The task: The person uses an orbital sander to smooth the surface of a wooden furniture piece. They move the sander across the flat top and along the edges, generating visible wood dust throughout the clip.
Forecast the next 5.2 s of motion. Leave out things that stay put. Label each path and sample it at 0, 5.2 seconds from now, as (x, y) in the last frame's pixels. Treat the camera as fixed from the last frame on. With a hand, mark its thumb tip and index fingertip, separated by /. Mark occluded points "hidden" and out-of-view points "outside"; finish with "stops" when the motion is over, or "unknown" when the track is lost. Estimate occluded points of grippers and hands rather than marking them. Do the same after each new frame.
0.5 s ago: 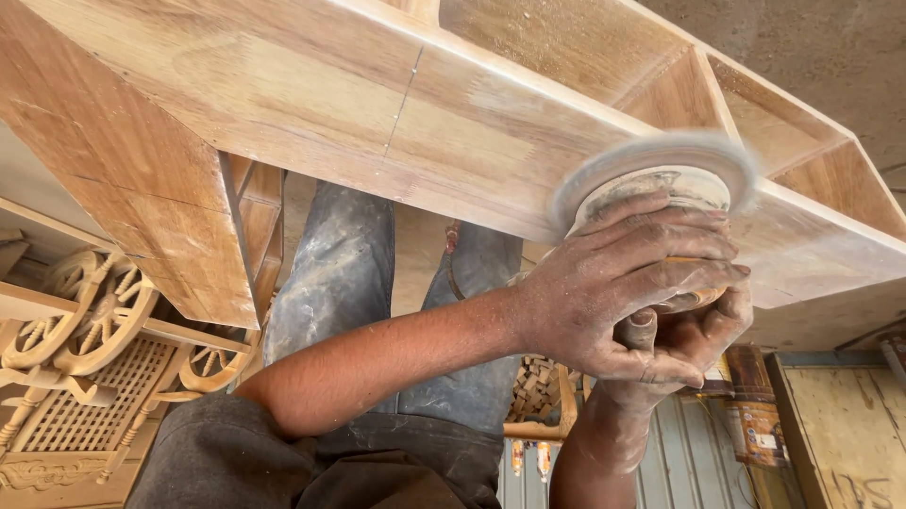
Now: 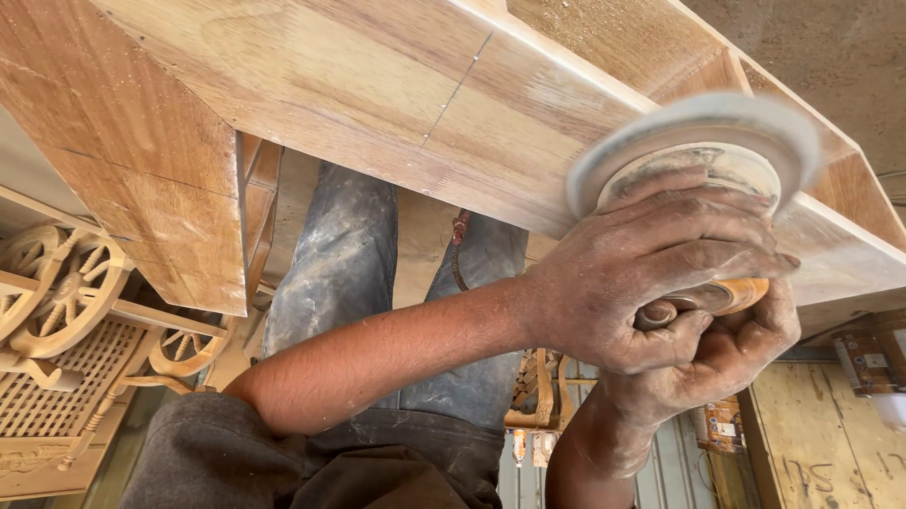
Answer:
orange orbital sander with round pad: (694, 219) (713, 213)
left hand: (706, 317)/(776, 271) (736, 319)/(808, 259)

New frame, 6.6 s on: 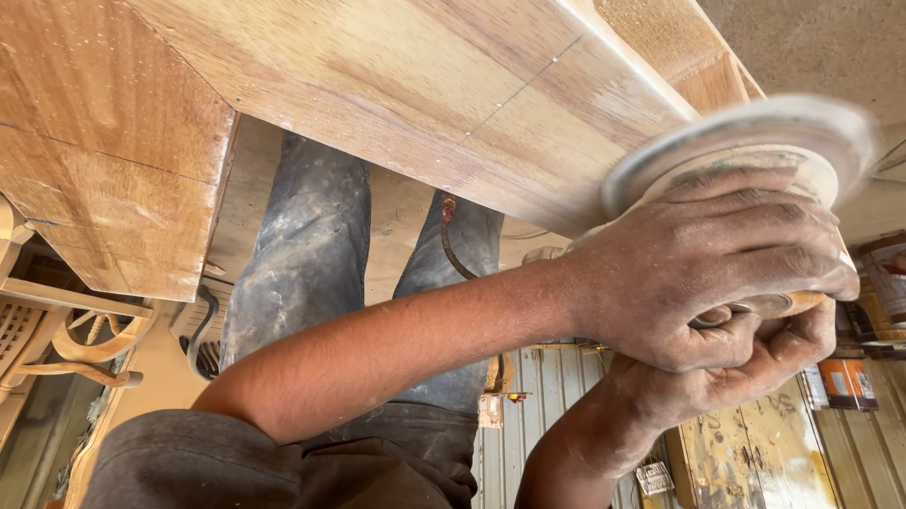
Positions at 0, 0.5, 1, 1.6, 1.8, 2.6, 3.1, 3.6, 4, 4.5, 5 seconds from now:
orange orbital sander with round pad: (736, 226) (750, 216) (713, 230) (737, 216) (749, 210) (755, 202) (752, 222) (748, 215) (737, 198) (736, 203) (737, 195)
left hand: (752, 309)/(851, 285) (767, 316)/(852, 282) (726, 324)/(808, 280) (761, 314)/(843, 270) (766, 318)/(851, 269) (795, 315)/(873, 253) (794, 322)/(865, 285) (767, 316)/(857, 281) (744, 302)/(846, 249) (747, 308)/(836, 255) (741, 300)/(831, 247)

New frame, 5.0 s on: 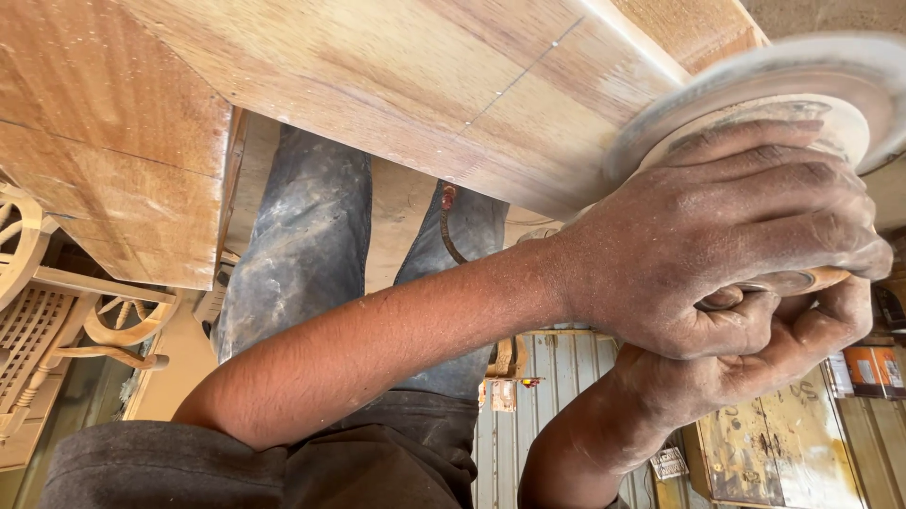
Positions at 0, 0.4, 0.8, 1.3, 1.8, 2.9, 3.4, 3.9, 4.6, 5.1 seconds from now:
orange orbital sander with round pad: (753, 184) (756, 181) (764, 190) (765, 186) (753, 199) (738, 258) (766, 206) outside (778, 252) (795, 207)
left hand: (754, 294)/(853, 241) (762, 298)/(870, 238) (783, 303)/(885, 259) (763, 297)/(868, 243) (758, 301)/(866, 255) (741, 348)/(786, 302) (780, 342)/(855, 247) (192, 237)/outside (816, 342)/(860, 292) (834, 323)/outside
right hand: (760, 302)/(822, 265) (742, 273)/(848, 251) (754, 278)/(845, 252) (767, 286)/(855, 258) (816, 293)/(827, 249) (756, 319)/(789, 296) (766, 306)/(807, 263) (69, 142)/outside (755, 300)/(769, 250) (752, 274)/(786, 225)

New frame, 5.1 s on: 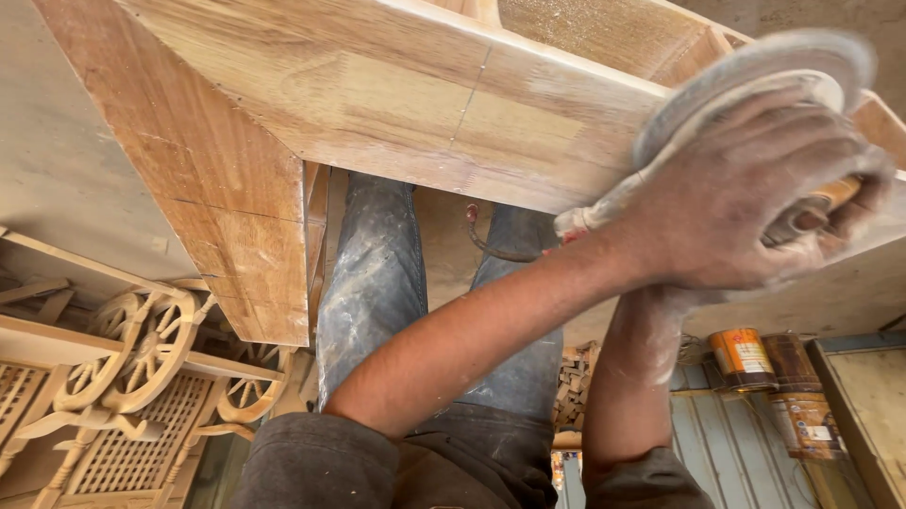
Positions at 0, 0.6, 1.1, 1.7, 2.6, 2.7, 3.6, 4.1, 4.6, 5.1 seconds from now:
orange orbital sander with round pad: (764, 153) (628, 110) (627, 131) (630, 128) (673, 131) (675, 132) (602, 107) (558, 101) (626, 125) (658, 122)
left hand: (836, 247)/(874, 158) (672, 210)/(711, 133) (674, 235)/(706, 154) (681, 226)/(720, 147) (712, 228)/(754, 176) (715, 229)/(756, 175) (646, 211)/(674, 150) (600, 207)/(636, 141) (667, 223)/(698, 171) (708, 219)/(730, 181)

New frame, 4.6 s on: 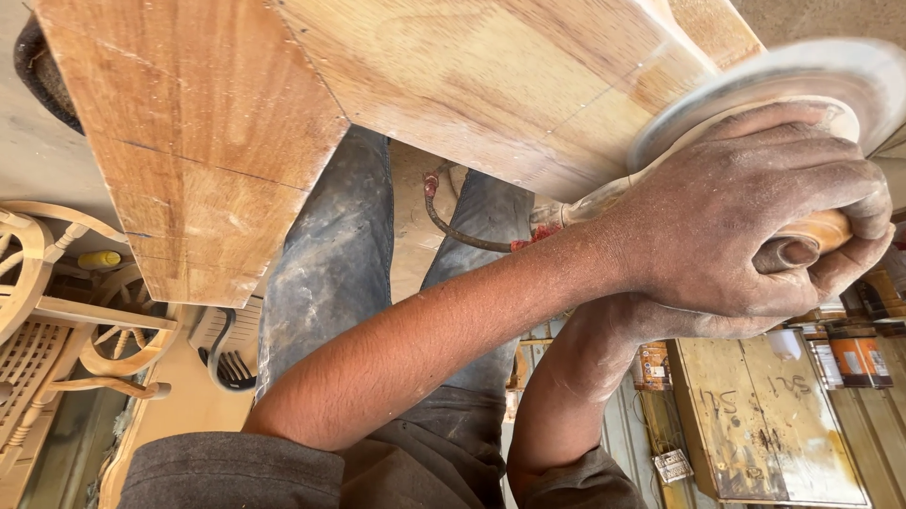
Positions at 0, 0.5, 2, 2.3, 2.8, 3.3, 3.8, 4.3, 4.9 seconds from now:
orange orbital sander with round pad: (781, 170) (810, 172) (794, 158) (524, 36) (737, 202) (767, 201) (718, 179) (752, 160) (754, 173)
left hand: (806, 281)/(868, 242) (844, 282)/(889, 255) (757, 287)/(756, 175) (588, 238)/(423, 91) (790, 345)/(778, 258) (870, 343)/(840, 252) (828, 334)/(777, 250) (838, 320)/(805, 246) (841, 334)/(823, 244)

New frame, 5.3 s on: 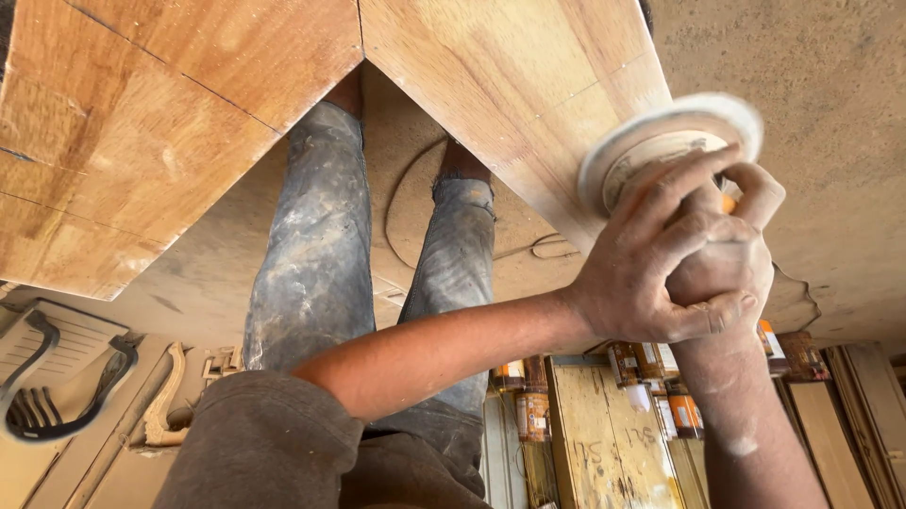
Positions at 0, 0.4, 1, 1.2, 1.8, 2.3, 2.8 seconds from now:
orange orbital sander with round pad: (682, 184) (595, 107) (599, 195) (635, 280) outside (646, 131) (663, 119)
left hand: (747, 300)/(742, 231) (625, 245)/(649, 169) (607, 284)/(638, 254) (646, 334)/(674, 318) (512, 77)/outside (656, 229)/(687, 169) (688, 219)/(709, 168)
right hand: (633, 203)/(676, 156) (539, 127)/(568, 89) (559, 209)/(584, 198) (624, 276)/(647, 272) outside (590, 139)/(627, 112) (622, 142)/(682, 105)

